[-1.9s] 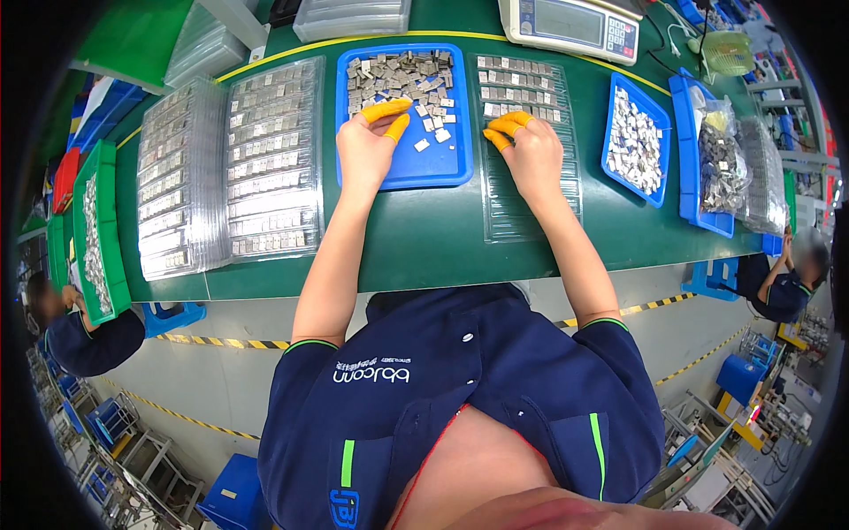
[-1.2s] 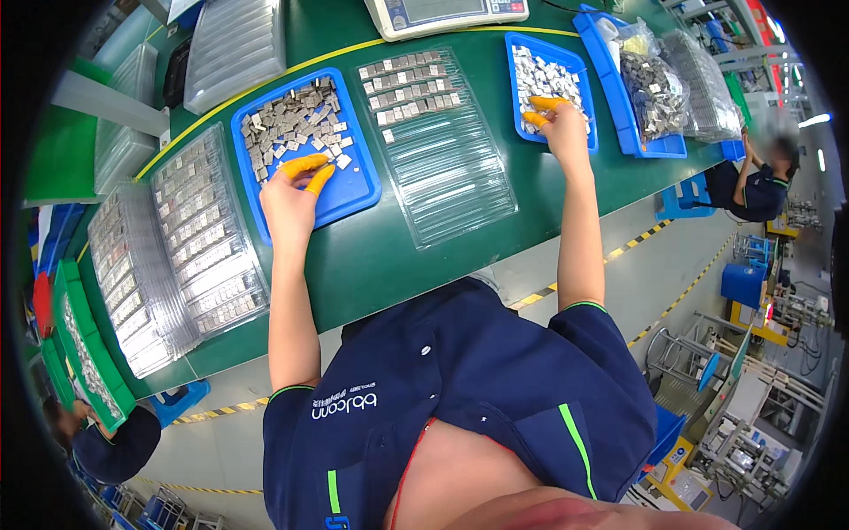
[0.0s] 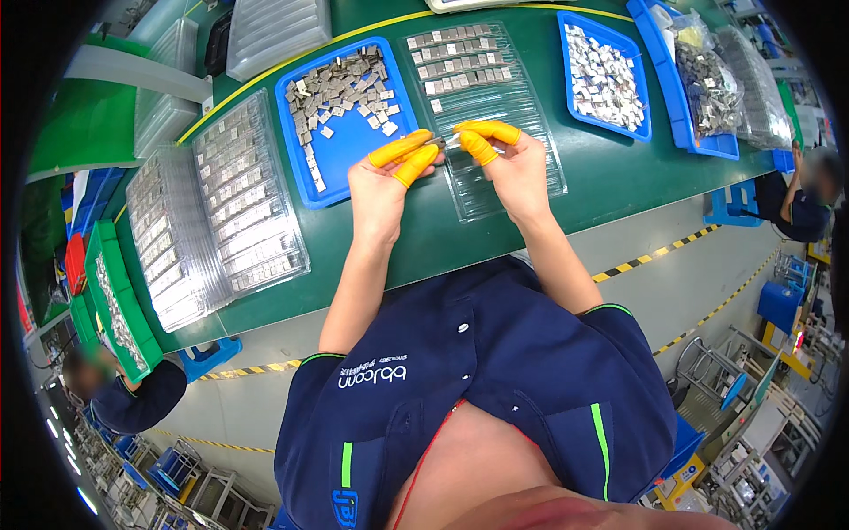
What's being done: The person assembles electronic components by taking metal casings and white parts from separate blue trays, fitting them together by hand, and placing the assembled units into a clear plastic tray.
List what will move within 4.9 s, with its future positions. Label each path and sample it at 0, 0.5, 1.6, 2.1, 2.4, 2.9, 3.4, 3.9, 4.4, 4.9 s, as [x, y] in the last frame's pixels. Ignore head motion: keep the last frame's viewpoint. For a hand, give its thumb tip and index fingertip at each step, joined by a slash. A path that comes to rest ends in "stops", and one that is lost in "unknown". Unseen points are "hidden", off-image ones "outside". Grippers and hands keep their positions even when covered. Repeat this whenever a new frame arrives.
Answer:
small metal casing: [439, 142] [445, 148] [448, 105] stops
small metal casing: hidden hidden hidden [388, 134] [372, 121] [444, 124] [447, 117] [454, 132] [448, 153] [456, 107]
small white insert: hidden hidden hidden hidden hidden [557, 74] [459, 118] [464, 130] [455, 152] hidden
left hand: [428, 152]/[425, 135] [437, 159]/[434, 142] [376, 143]/[370, 131] [390, 142]/[381, 130] [383, 131]/[366, 115] [420, 128]/[427, 113] [431, 123]/[432, 109] [439, 139]/[436, 123] [430, 156]/[433, 142] [421, 148]/[413, 127]
right hand: [460, 147]/[457, 130] [464, 145]/[470, 130] [456, 108]/[458, 99] [560, 86]/[563, 78] [586, 102]/[592, 97] [567, 90]/[573, 82] [479, 132]/[478, 113] [488, 133]/[479, 121] [464, 151]/[451, 138] [473, 121]/[471, 108]

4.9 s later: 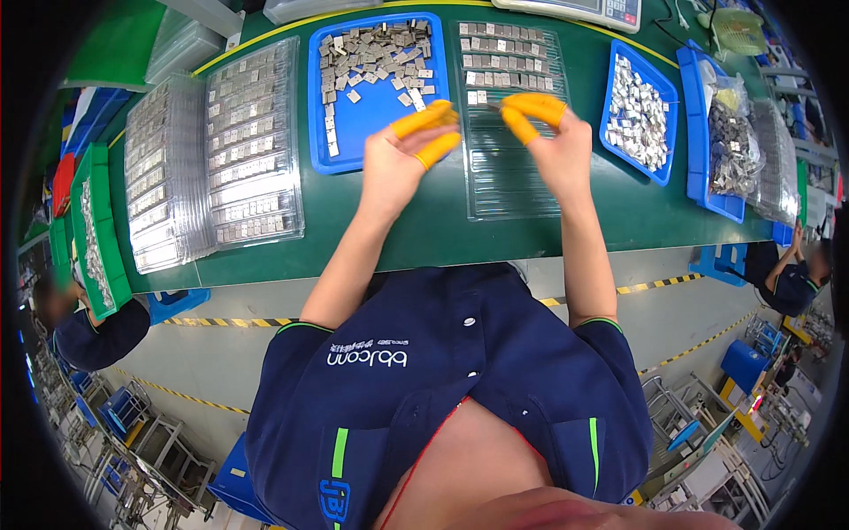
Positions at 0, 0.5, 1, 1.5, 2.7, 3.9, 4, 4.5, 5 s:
small metal casing: hidden hidden [398, 100] [396, 84] [493, 144] [503, 99] stops
small white insert: hidden hidden hidden [619, 122] [508, 145] hidden hidden hidden hidden
small metal casing: hidden hidden hidden hidden hidden hidden [423, 104] [420, 96] [447, 112]
left hand: [450, 136]/[446, 112] [393, 108]/[382, 91] [410, 107]/[400, 93] [401, 94]/[393, 77] [483, 153]/[486, 132] [424, 112]/[414, 98] [424, 113]/[414, 97] [422, 109]/[414, 87] [444, 119]/[441, 97]
right hand: [509, 123]/[509, 109] [537, 105]/[538, 92] [618, 130]/[625, 118] [618, 128]/[627, 120] [517, 152]/[514, 132] [558, 100]/[562, 91] [604, 107]/[610, 99] [620, 111]/[626, 103] [620, 104]/[624, 91]

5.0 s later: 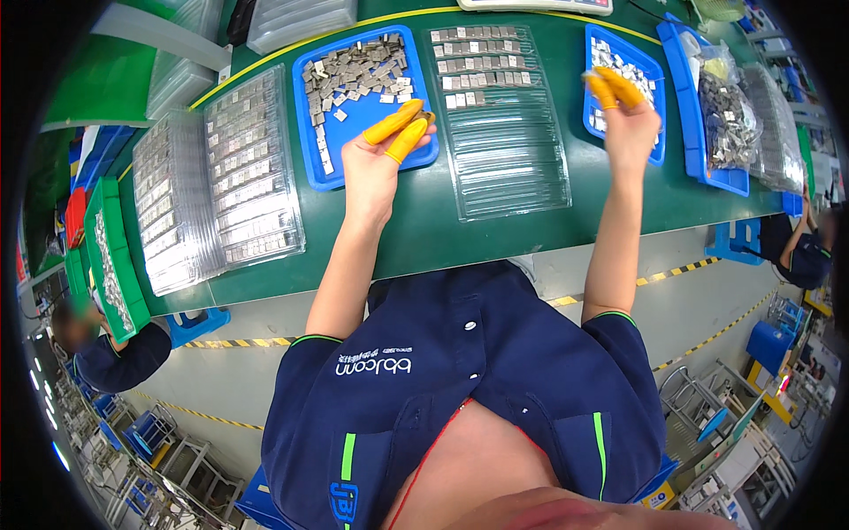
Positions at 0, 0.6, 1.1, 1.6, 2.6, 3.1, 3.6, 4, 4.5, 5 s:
small metal casing: [427, 118] [465, 136] [457, 141] [477, 160] [491, 98] stops
small white insert: [589, 77] [479, 128] [472, 142] [484, 160] hidden hidden hidden hidden hidden hidden
small metal casing: hidden hidden hidden hidden hidden [386, 95] [378, 94] [381, 96] [459, 124] [471, 139]
small white insert: hidden hidden hidden hidden hidden hidden hidden [613, 88] [466, 125] [478, 142]
left hand: [423, 124]/[419, 104] [455, 147]/[454, 130] [452, 151]/[448, 129] [462, 168]/[462, 150] [367, 113]/[360, 98] [391, 103]/[377, 92] [373, 105]/[363, 89] [381, 109]/[370, 91] [454, 135]/[452, 114] [456, 147]/[454, 133]
right hand: [599, 87]/[603, 74] [494, 136]/[498, 115] [487, 148]/[490, 128] [494, 168]/[493, 150] [517, 102]/[515, 90] [623, 100]/[628, 95] [599, 98]/[605, 93] [619, 99]/[622, 89] [486, 127]/[483, 110] [488, 149]/[484, 131]

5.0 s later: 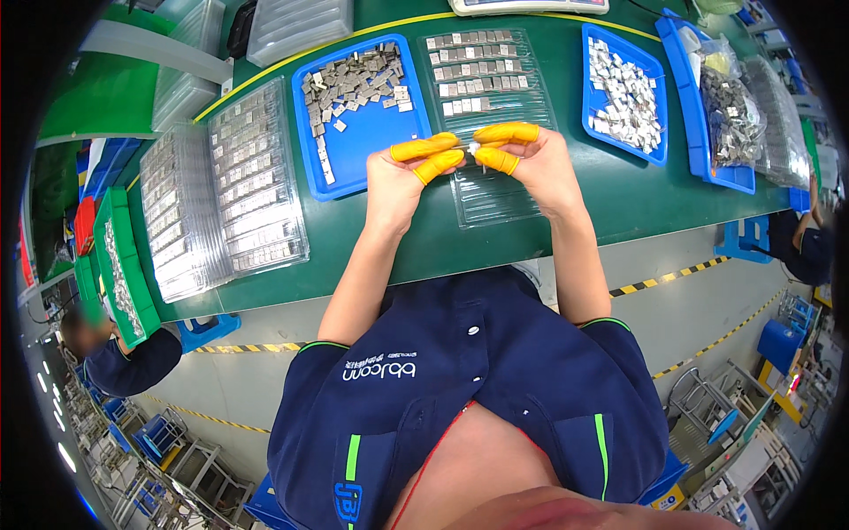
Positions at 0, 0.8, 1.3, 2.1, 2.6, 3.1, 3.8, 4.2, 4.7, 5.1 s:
small metal casing: [464, 147] [501, 102] [493, 101] stops
small metal casing: hidden hidden [334, 126] [353, 117] [424, 127] [443, 148] [462, 176] [507, 102] stops
small white insert: hidden hidden hidden hidden [470, 114] [452, 145] [466, 177] hidden hidden hidden
left hand: [452, 155]/[450, 140] [361, 138]/[365, 118] [341, 132]/[324, 127] [356, 127]/[343, 112] [424, 142]/[419, 120] [438, 159]/[432, 142] [447, 181]/[450, 165] [361, 133]/[360, 115] [336, 126]/[321, 119] [329, 127]/[321, 120]
right hand: [484, 155]/[479, 137] [521, 104]/[522, 93] [580, 93]/[582, 83] [605, 82]/[609, 76] [487, 117]/[486, 100] [468, 144]/[463, 131] [467, 187]/[464, 174] [527, 101]/[527, 92] [593, 92]/[598, 84] [608, 92]/[613, 83]

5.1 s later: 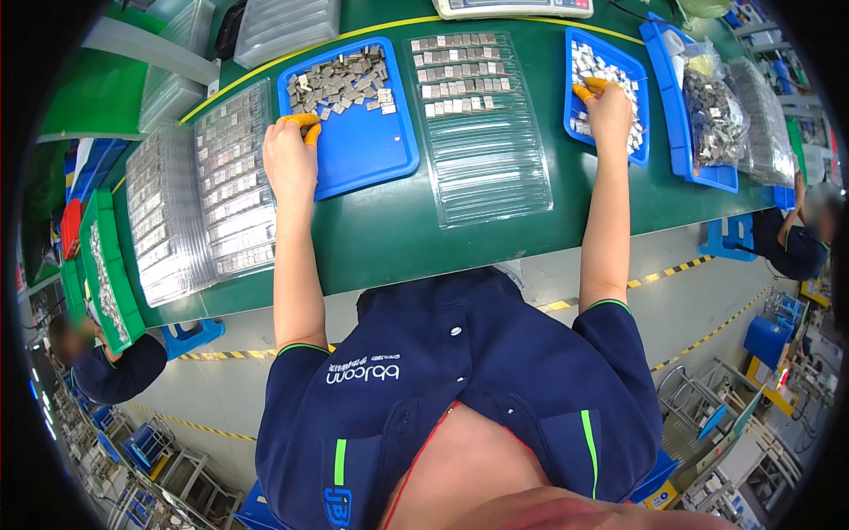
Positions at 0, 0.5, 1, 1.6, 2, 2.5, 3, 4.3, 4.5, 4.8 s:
small metal casing: hidden [316, 128] [381, 120] [449, 136] [461, 169] [501, 103] [495, 99] stops
small white insert: hidden hidden [567, 56] [466, 133] [468, 170] hidden hidden hidden hidden hidden
small metal casing: hidden hidden hidden hidden hidden hidden hidden hidden [314, 115] [362, 102]
small white insert: hidden hidden hidden hidden hidden hidden hidden hidden [604, 97] [549, 78]
left hand: [313, 130]/[305, 123] [318, 134]/[307, 125] [380, 127]/[378, 109] [440, 145]/[437, 128] [443, 167]/[448, 151] [416, 158]/[416, 141] [319, 167]/[315, 150] [291, 135]/[289, 128] [305, 125]/[300, 118] [348, 112]/[350, 101]
right hand: [590, 95]/[595, 86] [589, 77]/[595, 67] [576, 74]/[579, 61] [479, 141]/[480, 122] [467, 172]/[463, 154] [513, 115]/[515, 106] [543, 103]/[546, 93] [597, 109]/[602, 103] [603, 104]/[609, 96] [552, 96]/[562, 84]

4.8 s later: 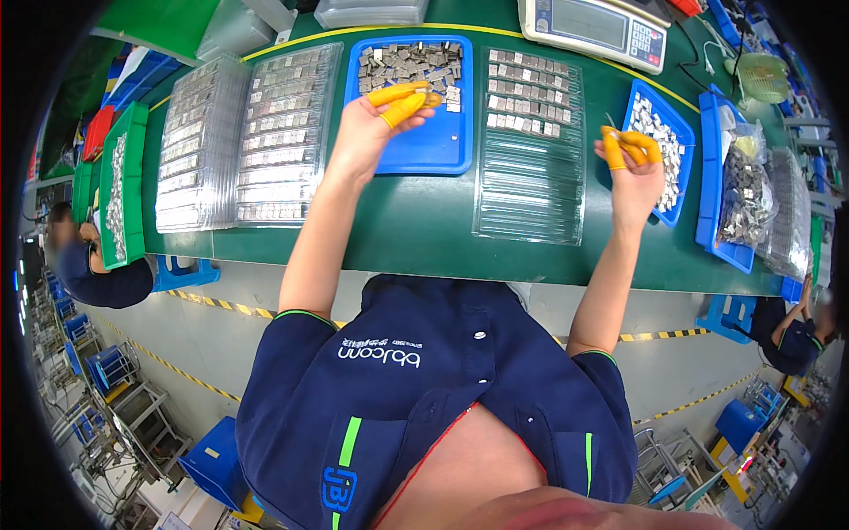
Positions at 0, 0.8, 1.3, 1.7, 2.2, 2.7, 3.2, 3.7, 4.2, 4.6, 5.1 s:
small metal casing: [432, 95] [486, 97] [488, 108] [492, 125] [487, 123] [498, 140] [508, 146] [565, 138] stops
small white insert: [610, 125] [535, 99] [518, 110] [502, 124] [497, 122] [504, 139] hidden hidden hidden hidden hidden
small metal casing: hidden hidden hidden hidden hidden hidden hidden hidden hidden [378, 109] [478, 120]
left hand: [418, 101]/[421, 91] [481, 107]/[474, 92] [483, 125]/[483, 106] [481, 135]/[484, 119] [478, 128]/[479, 112] [478, 137]/[483, 126] [493, 151]/[497, 138] [348, 123]/[346, 107] [362, 123]/[359, 111] [379, 115]/[373, 103] [466, 127]/[469, 113]
right hand: [609, 143]/[620, 134] [540, 112]/[542, 99] [525, 125]/[529, 110] [512, 132]/[515, 119] [508, 132]/[509, 121] [511, 144]/[509, 132] [521, 152]/[523, 142] [581, 153]/[583, 145] [647, 182]/[663, 170] [661, 175]/[667, 174] [640, 141]/[640, 130]

